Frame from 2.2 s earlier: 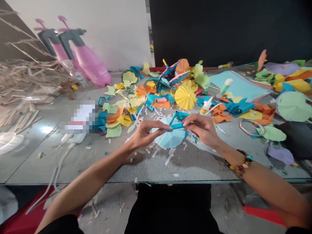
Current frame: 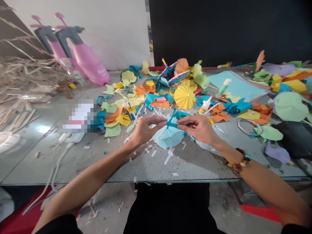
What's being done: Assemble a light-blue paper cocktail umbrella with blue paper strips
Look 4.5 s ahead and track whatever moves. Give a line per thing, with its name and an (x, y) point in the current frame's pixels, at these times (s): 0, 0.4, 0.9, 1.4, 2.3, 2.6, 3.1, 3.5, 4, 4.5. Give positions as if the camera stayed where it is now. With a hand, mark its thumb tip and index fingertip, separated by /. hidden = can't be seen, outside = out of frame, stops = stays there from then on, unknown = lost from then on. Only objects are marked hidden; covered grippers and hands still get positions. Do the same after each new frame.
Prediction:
left hand: (166, 123)/(166, 121) (164, 121)/(164, 121) (164, 121)/(164, 121) (166, 124)/(168, 121) (168, 129)/(169, 126) (168, 129)/(170, 127) (163, 127)/(168, 126) (166, 130)/(168, 128) (165, 127)/(167, 125) (166, 127)/(166, 124)
right hand: (177, 127)/(176, 124) (177, 127)/(176, 125) (178, 126)/(176, 124) (176, 130)/(175, 123) (177, 128)/(174, 123) (178, 128)/(174, 123) (179, 123)/(185, 119) (181, 120)/(182, 118) (180, 125)/(178, 123) (180, 125)/(177, 123)

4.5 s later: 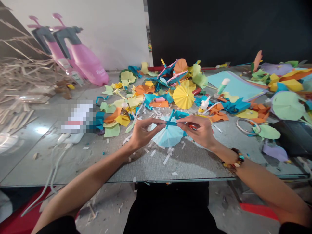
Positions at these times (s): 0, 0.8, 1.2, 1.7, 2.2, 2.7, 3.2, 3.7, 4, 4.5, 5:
small teal-blue paper strip: (172, 124) (171, 124) (172, 128) (173, 127) (173, 122) (175, 127) (176, 130) (172, 129) (175, 129) (177, 130) (176, 133)
left hand: (165, 127)/(165, 123) (165, 125)/(166, 123) (168, 130)/(169, 127) (166, 131)/(171, 129) (163, 124)/(163, 119) (165, 128)/(164, 120) (167, 130)/(166, 127) (169, 131)/(170, 127) (169, 134)/(169, 134) (170, 135)/(169, 134) (171, 139)/(170, 137)
right hand: (179, 125)/(176, 123) (176, 128)/(176, 125) (176, 130)/(181, 128) (177, 129)/(182, 129) (181, 126)/(186, 120) (179, 129)/(179, 122) (175, 133)/(172, 130) (177, 134)/(172, 133) (176, 133)/(173, 132) (176, 133)/(175, 130) (178, 131)/(177, 129)

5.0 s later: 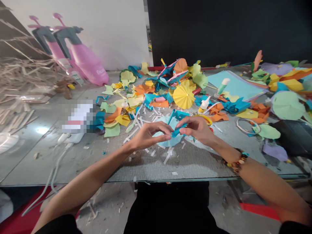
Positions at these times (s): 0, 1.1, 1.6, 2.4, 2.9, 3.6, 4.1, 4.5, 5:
small teal-blue paper strip: (176, 133) (177, 135) (173, 130) (176, 133) (178, 136) (174, 136) (172, 132) (174, 131) (169, 130)
left hand: (171, 138)/(170, 137) (170, 134)/(173, 133) (170, 133)/(170, 129) (170, 136)/(172, 131) (173, 144)/(172, 133) (169, 140)/(171, 134) (168, 136)/(170, 130) (169, 133)/(170, 129) (168, 132)/(169, 128)
right hand: (178, 131)/(177, 128) (177, 135)/(174, 131) (177, 133)/(176, 134) (175, 135)/(173, 131) (174, 140)/(173, 136) (173, 138)/(179, 128) (174, 131)/(175, 122) (173, 134)/(177, 132) (169, 143)/(171, 133)

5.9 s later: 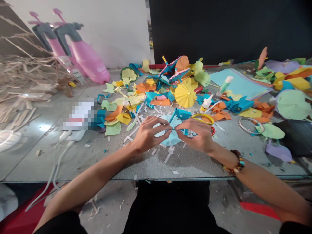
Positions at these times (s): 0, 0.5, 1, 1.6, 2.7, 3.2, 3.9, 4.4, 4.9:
small teal-blue paper strip: (174, 129) (173, 133) (173, 126) (173, 124) (176, 127) (189, 128) (178, 129) (174, 128) (176, 130)
left hand: (170, 131)/(172, 129) (171, 134)/(173, 134) (165, 128)/(168, 129) (167, 127)/(172, 121) (169, 131)/(172, 128) (160, 119)/(161, 119) (173, 135)/(175, 128) stops
right hand: (178, 130)/(176, 131) (177, 133)/(176, 134) (188, 120)/(185, 123) (180, 123)/(178, 123) (177, 130)/(176, 128) (181, 126)/(186, 128) (176, 130)/(176, 129) stops

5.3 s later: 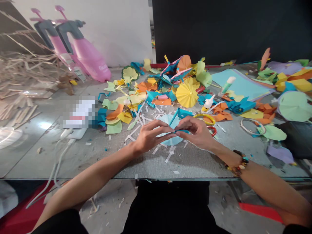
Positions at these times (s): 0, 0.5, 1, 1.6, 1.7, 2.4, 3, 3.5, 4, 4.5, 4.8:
small teal-blue paper strip: (180, 131) (175, 132) (174, 129) (170, 129) (170, 130) (169, 131) (166, 130) (171, 129) (175, 126) stops
left hand: (174, 136)/(173, 132) (172, 135)/(175, 129) (171, 132)/(172, 127) (170, 131)/(172, 127) (169, 131)/(171, 127) (171, 131)/(171, 126) (168, 130)/(170, 126) (169, 130)/(172, 125) (170, 130)/(171, 125) (170, 132)/(173, 127) (169, 132)/(173, 130)
right hand: (176, 135)/(178, 128) (176, 132)/(179, 124) (175, 131)/(180, 123) (174, 137)/(172, 127) (173, 139)/(171, 130) (172, 142)/(168, 137) (175, 140)/(167, 136) (177, 136)/(173, 132) (181, 127)/(179, 122) (176, 126)/(175, 127) (176, 128)/(174, 127)

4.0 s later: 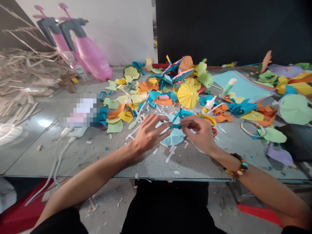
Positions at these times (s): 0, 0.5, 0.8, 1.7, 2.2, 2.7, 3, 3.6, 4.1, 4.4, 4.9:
left hand: (171, 130)/(173, 125) (171, 132)/(174, 127) (170, 132)/(175, 130) (172, 133)/(175, 129) (173, 135)/(178, 130) (172, 133)/(176, 128) (173, 133)/(176, 129) (174, 136)/(177, 129) (172, 134)/(175, 128) (172, 131)/(174, 126) (170, 129)/(171, 125)
right hand: (182, 127)/(180, 122) (178, 126)/(176, 128) (177, 128)/(175, 127) (178, 129)/(175, 127) (176, 129)/(176, 131) (176, 129)/(180, 125) (175, 132)/(180, 128) (176, 132)/(179, 129) (177, 132)/(179, 126) (177, 133)/(181, 127) (174, 133)/(172, 125)

